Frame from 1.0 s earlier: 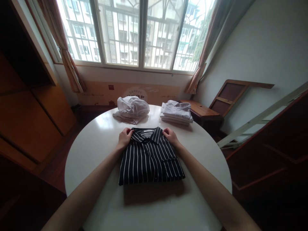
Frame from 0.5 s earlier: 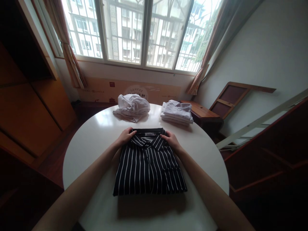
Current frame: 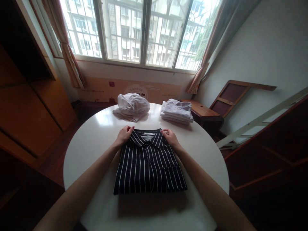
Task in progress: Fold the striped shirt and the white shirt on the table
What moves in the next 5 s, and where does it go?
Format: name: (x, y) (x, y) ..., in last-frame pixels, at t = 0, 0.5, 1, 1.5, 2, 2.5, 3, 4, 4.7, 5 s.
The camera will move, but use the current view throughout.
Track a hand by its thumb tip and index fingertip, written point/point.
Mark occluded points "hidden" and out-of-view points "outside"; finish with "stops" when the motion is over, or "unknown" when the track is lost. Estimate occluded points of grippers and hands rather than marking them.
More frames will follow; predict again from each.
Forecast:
left hand: (134, 127)/(132, 131) (135, 132)/(133, 133) (150, 141)/(148, 143) (146, 143)/(148, 143) (146, 141)/(148, 142) (145, 158)/(146, 160) stops
right hand: (162, 131)/(162, 131) (164, 132)/(165, 132) (150, 142)/(150, 143) (150, 143)/(150, 145) (150, 142)/(151, 143) (149, 145)/(149, 145) (150, 141)/(150, 142) (149, 142)/(153, 147) (153, 143)/(150, 143) (153, 140)/(151, 140)

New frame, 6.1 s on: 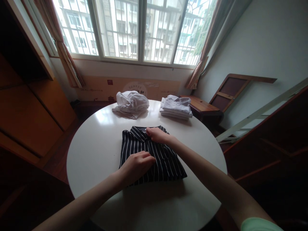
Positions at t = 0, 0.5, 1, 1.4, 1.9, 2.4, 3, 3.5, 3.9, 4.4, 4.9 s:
black shirt with white stripes: (151, 155) (151, 155) (151, 154) (152, 155) (152, 155) (152, 156) (152, 156) (150, 155) (142, 149) (143, 145) (141, 137)
right hand: (153, 137)/(148, 137) (153, 137)/(149, 137) (152, 138)/(149, 137) (152, 138)/(149, 138) (152, 138)/(148, 138) (151, 136)/(147, 135) (152, 136)/(148, 136) (151, 141)/(153, 139) (161, 137)/(160, 130) (162, 150)/(165, 146) (170, 156)/(168, 154)

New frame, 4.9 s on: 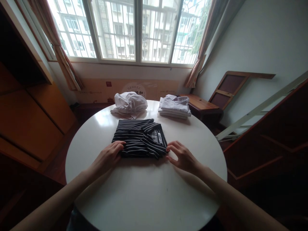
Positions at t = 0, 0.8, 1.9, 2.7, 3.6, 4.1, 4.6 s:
black shirt with white stripes: (139, 138) (141, 131) stops
left hand: (119, 153)/(123, 152) (120, 141)/(122, 139) (117, 141)/(121, 139) (114, 141)/(119, 140) (123, 140)/(118, 139) stops
right hand: (169, 156)/(167, 154) (161, 143)/(159, 145) (161, 145)/(160, 146) (163, 148)/(160, 151) (161, 146)/(162, 140) (165, 139)/(166, 136) (157, 151)/(159, 147)

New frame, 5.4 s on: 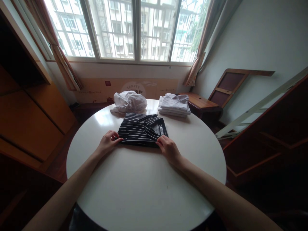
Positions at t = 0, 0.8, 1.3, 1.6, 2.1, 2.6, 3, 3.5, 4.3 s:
black shirt with white stripes: (142, 130) (142, 130) (142, 130) (141, 130) (141, 130) (142, 130) (147, 138) (145, 140) (135, 139)
left hand: (123, 139)/(118, 139) (122, 138)/(118, 139) (120, 140)/(130, 135) (134, 152)/(142, 143) (131, 147)/(137, 142) (119, 144)/(124, 143) (118, 141)/(122, 142) (154, 176)/(158, 162) (135, 160)/(140, 150)
right hand: (158, 143)/(158, 145) (162, 146)/(159, 148) (157, 144)/(159, 147) (157, 144)/(158, 146) (157, 149)/(153, 149) (160, 148)/(156, 151) (143, 177)/(140, 168) (167, 134)/(165, 131) (168, 136)/(163, 130)

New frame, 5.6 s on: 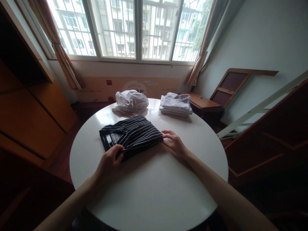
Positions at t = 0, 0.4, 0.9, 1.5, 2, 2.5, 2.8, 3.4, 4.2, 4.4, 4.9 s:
left hand: (123, 152)/(124, 151) (123, 153)/(125, 151) (122, 154)/(124, 152) (122, 154)/(123, 153) (115, 157)/(121, 158) (121, 154)/(120, 157) (123, 152)/(123, 152) (123, 152)/(125, 153) (122, 153)/(122, 152) (126, 156)/(124, 155) (119, 154)/(117, 154)
right hand: (162, 141)/(160, 140) (160, 140)/(156, 140) (160, 141)/(161, 145) (161, 139)/(160, 134) (167, 140)/(160, 138) stops

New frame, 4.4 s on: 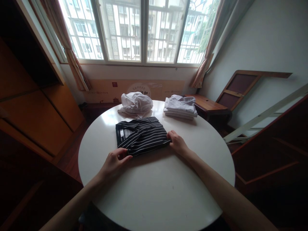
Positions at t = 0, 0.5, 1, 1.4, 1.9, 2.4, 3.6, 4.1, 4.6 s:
black shirt with white stripes: (142, 135) (142, 135) (142, 135) (143, 136) (147, 139) (153, 163) (167, 142) (187, 97) (185, 100)
left hand: (131, 156)/(129, 155) (125, 154)/(123, 154) (129, 158)/(133, 155) (128, 155)/(131, 153) (123, 149)/(129, 146) (123, 143)/(121, 146) (148, 130)/(140, 118) (168, 93)/(171, 84) (174, 102)/(172, 102)
right hand: (174, 143)/(168, 140) (173, 143)/(168, 140) (174, 143)/(168, 140) (174, 143)/(169, 141) (174, 159)/(169, 157) (169, 154)/(167, 156) (187, 132)/(187, 133) (206, 91)/(203, 93) (194, 101)/(193, 103)

